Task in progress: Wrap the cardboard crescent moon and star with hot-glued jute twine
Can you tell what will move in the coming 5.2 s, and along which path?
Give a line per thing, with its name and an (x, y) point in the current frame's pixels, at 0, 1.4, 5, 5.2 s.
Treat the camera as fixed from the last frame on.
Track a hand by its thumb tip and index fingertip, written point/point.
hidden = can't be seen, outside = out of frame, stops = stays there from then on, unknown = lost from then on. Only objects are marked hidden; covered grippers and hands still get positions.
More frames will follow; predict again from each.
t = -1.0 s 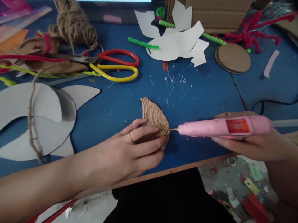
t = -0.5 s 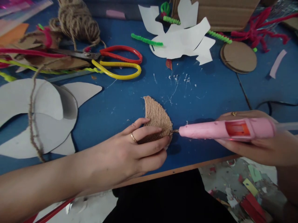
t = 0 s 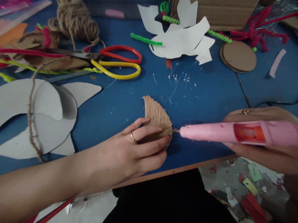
pink hot glue gun: (240, 133) (228, 122) hidden (227, 90)
right hand: (227, 137)/(245, 144) (223, 131)/(233, 135) unknown

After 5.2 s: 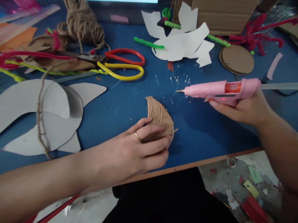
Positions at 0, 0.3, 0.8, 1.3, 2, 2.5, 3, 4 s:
right hand: (212, 102)/(216, 101) (230, 116)/(241, 116) (183, 132)/(178, 132) (186, 130)/(176, 130) (175, 130)/(177, 127) (174, 126)/(173, 127) (181, 123)/(182, 125) (182, 131)/(184, 133)

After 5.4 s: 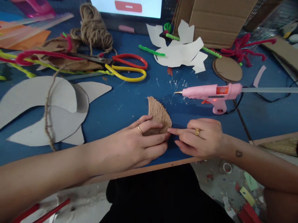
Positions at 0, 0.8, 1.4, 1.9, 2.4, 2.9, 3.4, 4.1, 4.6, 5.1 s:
twine-covered cardboard crescent: (159, 122) (159, 122) (159, 122) (159, 122) (159, 122) (159, 122) (158, 128) (156, 129) (155, 131) (154, 133)
cut length of jute twine: (47, 108) (47, 108) (47, 108) (47, 108) (47, 108) (47, 108) (47, 108) (48, 110) (47, 117) (49, 116)
left hand: (157, 153)/(166, 147) (156, 154)/(165, 148) (152, 151)/(164, 148) (151, 153)/(164, 149) (152, 154)/(163, 151) (151, 151)/(162, 151) (155, 162)/(153, 154) (149, 158)/(144, 164) (153, 165)/(147, 164) (138, 167)/(135, 172)
right hand: (177, 138)/(183, 139) (176, 131)/(184, 135) (177, 138)/(184, 141) (175, 142)/(185, 146) (176, 143)/(184, 146) (177, 130)/(177, 130) (178, 131)/(178, 129) (178, 131)/(173, 125) (178, 131)/(174, 126) (178, 131)/(171, 123)

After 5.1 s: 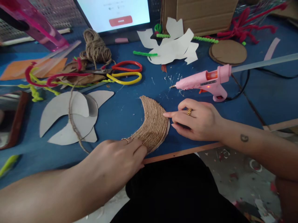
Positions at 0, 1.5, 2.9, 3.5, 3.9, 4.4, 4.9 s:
pink hot glue gun: (208, 80) (208, 80) (244, 143) (214, 142) (209, 138) (209, 138) (215, 146)
twine-covered cardboard crescent: (153, 128) (150, 134) stops
cut length of jute twine: (72, 122) (80, 127) stops
left hand: (141, 158)/(139, 162) (153, 115)/(157, 111) (158, 114)/(153, 114) stops
right hand: (174, 123)/(167, 115) (183, 123)/(179, 122) (220, 140)/(214, 132) (208, 139)/(201, 131) (211, 135)/(201, 131) (206, 137)/(204, 131) (222, 135)/(209, 135)

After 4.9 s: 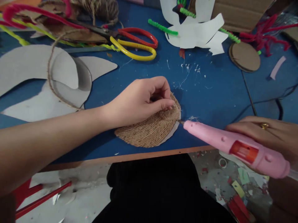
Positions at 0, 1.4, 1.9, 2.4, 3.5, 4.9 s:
pink hot glue gun: (235, 147) (235, 156) (234, 162) (236, 155) (234, 160) (231, 154)
right hand: (240, 138)/(223, 135) (237, 147)/(217, 137) (236, 149)/(219, 145) (241, 144)/(223, 141) (234, 155)/(223, 142) (232, 150)/(228, 145)

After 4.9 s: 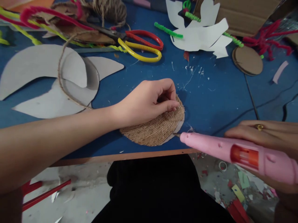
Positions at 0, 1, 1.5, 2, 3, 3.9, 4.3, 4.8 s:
pink hot glue gun: (237, 153) (255, 85) (236, 86) stops
cut length of jute twine: (74, 100) (71, 95) (86, 110) (92, 117) (94, 120) (96, 121) (95, 121) (98, 114)
left hand: (178, 103)/(172, 105) (177, 114)/(171, 112) (171, 143)/(170, 146) (172, 143)/(167, 146) (171, 148)/(164, 148) (165, 152)/(162, 151) (165, 152)/(162, 152) (175, 145)/(171, 143)
right hand: (236, 150)/(231, 146) (226, 100)/(227, 104) (217, 100)/(220, 100) unknown

